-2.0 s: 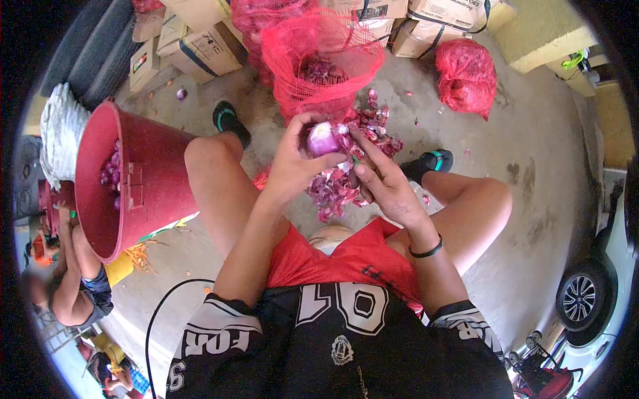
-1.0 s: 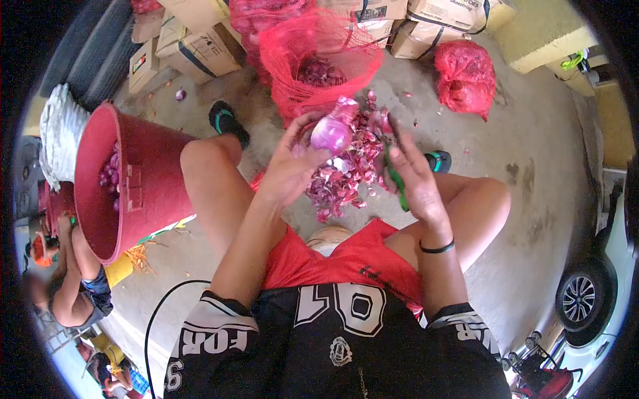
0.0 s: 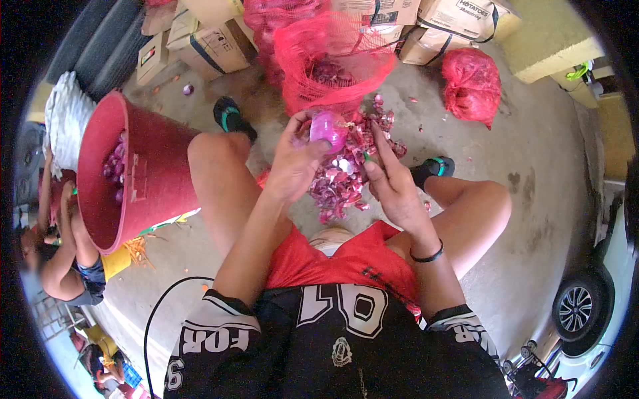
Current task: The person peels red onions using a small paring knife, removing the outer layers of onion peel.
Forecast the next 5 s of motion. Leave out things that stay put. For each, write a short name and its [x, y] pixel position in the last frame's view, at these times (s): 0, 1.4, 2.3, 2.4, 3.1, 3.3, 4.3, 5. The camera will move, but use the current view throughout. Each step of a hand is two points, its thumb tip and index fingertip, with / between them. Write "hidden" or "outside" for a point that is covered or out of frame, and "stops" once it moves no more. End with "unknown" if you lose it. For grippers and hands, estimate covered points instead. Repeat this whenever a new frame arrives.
red onion: [327, 132] [335, 136] [336, 147] [340, 151] [325, 131] [278, 109] hidden hidden
green-handled paring knife: [366, 157] [380, 170] [411, 158] [415, 158] [430, 162] [406, 169] [369, 156] [372, 153]
left hand: [326, 143]/[317, 113] [326, 142]/[326, 114] [319, 150]/[338, 120] [320, 153]/[341, 120] [299, 137]/[314, 110] [251, 116]/[271, 94] [313, 95]/[310, 96] [313, 81]/[308, 62]
right hand: [368, 164]/[374, 133] [379, 155]/[369, 128] [427, 147]/[414, 113] [431, 145]/[415, 114] [447, 143]/[433, 116] [406, 150]/[395, 127] [369, 166]/[371, 136] [370, 164]/[369, 132]

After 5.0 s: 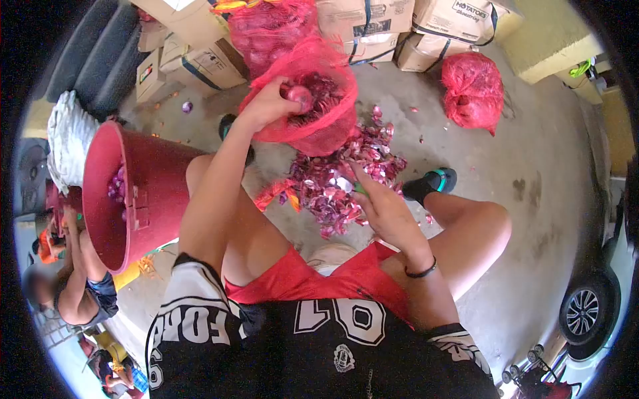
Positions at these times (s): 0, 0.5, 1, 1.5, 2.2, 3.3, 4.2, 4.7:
red onion: [298, 99] [321, 153] [325, 173] [330, 179] [329, 176] [323, 165] [327, 177] [305, 162]
green-handled paring knife: [358, 187] [364, 194] [347, 202] [354, 196] [371, 209] [349, 189] [393, 194] [397, 188]
left hand: [300, 107]/[295, 85] [316, 175]/[307, 128] [327, 195]/[322, 152] [321, 182]/[328, 161] [335, 190]/[335, 158] [329, 176]/[317, 152] [317, 184]/[322, 149] [292, 170]/[300, 136]
right hand: [357, 198]/[355, 165] [358, 206]/[364, 168] [341, 210]/[348, 167] [346, 204]/[348, 171] [377, 189]/[363, 164] [346, 193]/[350, 159] [397, 175]/[391, 149] [397, 171]/[397, 148]

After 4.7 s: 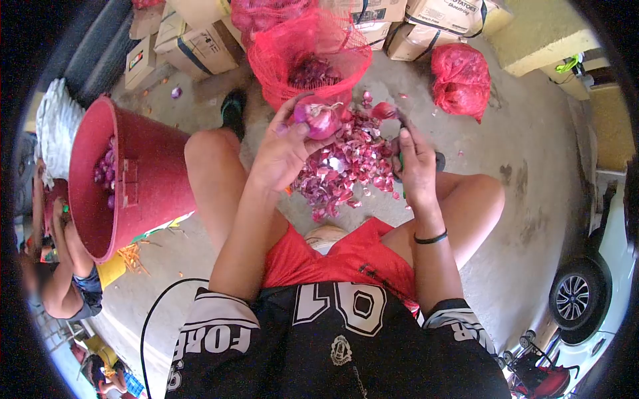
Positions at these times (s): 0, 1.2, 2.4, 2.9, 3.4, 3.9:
red onion: [316, 118] [334, 135] [327, 123] [327, 122] [334, 132] [328, 114]
green-handled paring knife: [401, 152] [376, 157] [373, 144] [356, 151] [379, 152] [399, 154]
left hand: [305, 123]/[310, 95] [332, 147]/[327, 116] [316, 129]/[319, 108] [324, 134]/[316, 111] [322, 137]/[322, 110] [308, 117]/[316, 100]
right hand: [401, 133]/[400, 115] [370, 158]/[365, 139] [368, 156]/[374, 127] [352, 159]/[358, 122] [382, 139]/[379, 117] [403, 137]/[402, 114]

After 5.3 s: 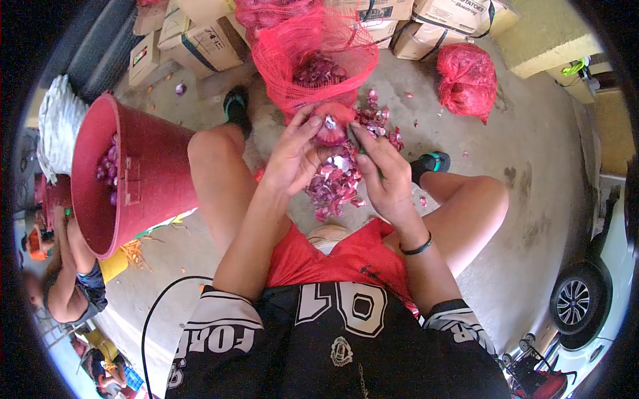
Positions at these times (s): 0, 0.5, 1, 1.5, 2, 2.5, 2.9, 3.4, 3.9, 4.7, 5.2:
red onion: [332, 124] [330, 120] [336, 116] [339, 121] [342, 129] [330, 129] [328, 136] [331, 130] [321, 135] [326, 130] [317, 132]
green-handled paring knife: [361, 151] [390, 150] [366, 156] [367, 154] [361, 155] [367, 168] [367, 171] [368, 166] [363, 168] [360, 166] [362, 161]
left hand: [314, 119]/[324, 105] [308, 120]/[322, 99] [327, 134]/[315, 96] [339, 144]/[319, 104] [349, 150]/[330, 115] [326, 144]/[314, 106] [301, 131]/[324, 112] [310, 126]/[327, 107] [292, 128]/[319, 110] [300, 126]/[320, 107] [289, 125]/[317, 109]
right hand: [360, 162]/[359, 130] [392, 139]/[390, 115] [365, 160]/[359, 134] [365, 159]/[366, 130] [356, 163]/[365, 128] [359, 180]/[364, 131] [358, 184]/[362, 133] [363, 179]/[366, 131] [357, 181]/[358, 132] [356, 180]/[360, 129] [355, 176]/[351, 131]

